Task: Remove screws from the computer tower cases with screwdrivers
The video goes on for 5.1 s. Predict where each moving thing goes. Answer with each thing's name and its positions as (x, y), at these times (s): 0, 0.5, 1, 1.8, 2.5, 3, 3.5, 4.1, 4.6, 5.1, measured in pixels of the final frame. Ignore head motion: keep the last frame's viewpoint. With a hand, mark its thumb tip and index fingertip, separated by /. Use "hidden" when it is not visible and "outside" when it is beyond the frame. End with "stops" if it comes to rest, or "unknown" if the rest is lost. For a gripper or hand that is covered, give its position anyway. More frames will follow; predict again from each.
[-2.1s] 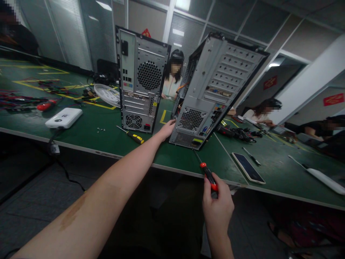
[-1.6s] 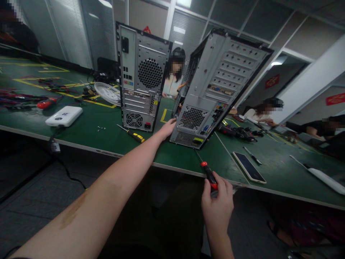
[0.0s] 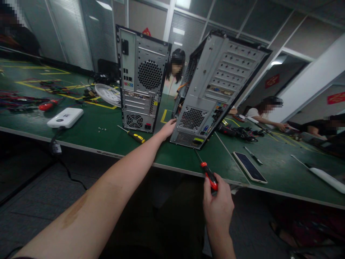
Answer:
right hand: (207, 179)/(211, 172) (209, 181)/(208, 172) (208, 180)/(213, 172) (208, 172)/(210, 169) (207, 169)/(207, 170) (205, 170)/(211, 173) (203, 174)/(205, 174) (205, 172)/(206, 175) (207, 174)/(205, 170) (207, 169)/(209, 174)

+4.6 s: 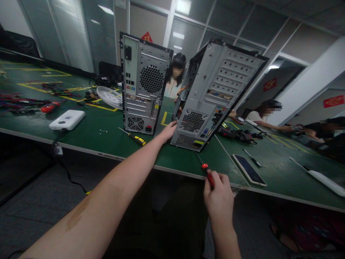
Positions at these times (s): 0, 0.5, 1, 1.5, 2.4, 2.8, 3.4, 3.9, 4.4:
right hand: (207, 176)/(205, 173) (207, 172)/(209, 177) (203, 175)/(205, 177) (203, 176)/(204, 175) (203, 174)/(204, 177) (203, 175)/(204, 175) (202, 171)/(204, 177) (204, 175)/(204, 172) (206, 171)/(209, 176)

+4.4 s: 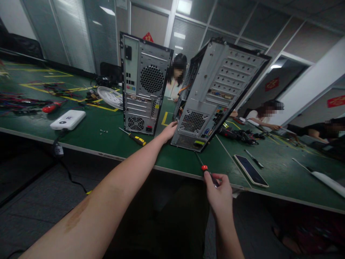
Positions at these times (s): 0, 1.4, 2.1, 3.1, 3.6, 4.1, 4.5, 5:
right hand: (206, 171)/(210, 177) (206, 171)/(208, 179) (205, 174)/(207, 176) (208, 178)/(207, 173) (213, 171)/(209, 182) (210, 179)/(209, 173) (205, 174)/(208, 180) (206, 175)/(208, 181)

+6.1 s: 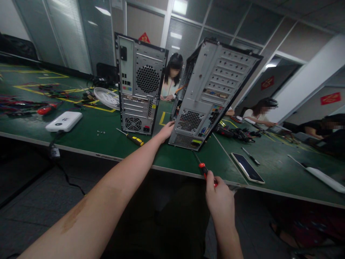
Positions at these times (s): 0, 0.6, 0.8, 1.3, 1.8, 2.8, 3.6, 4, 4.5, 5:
right hand: (209, 173)/(207, 183) (202, 174)/(206, 177) (207, 172)/(204, 183) (207, 173)/(208, 173) (208, 170)/(206, 178) (209, 171)/(207, 180) (208, 179)/(211, 179) (212, 172)/(209, 177) (208, 173)/(211, 175) (207, 175)/(209, 173)

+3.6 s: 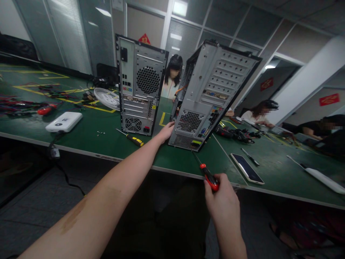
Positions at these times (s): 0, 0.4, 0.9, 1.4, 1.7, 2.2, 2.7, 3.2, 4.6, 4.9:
right hand: (208, 180)/(211, 179) (212, 173)/(209, 178) (208, 174)/(211, 176) (207, 176)/(209, 174) (213, 172)/(207, 178) (207, 177)/(208, 173) (215, 172)/(210, 177) (208, 177)/(210, 173) (206, 171)/(207, 175) (207, 170)/(208, 177)

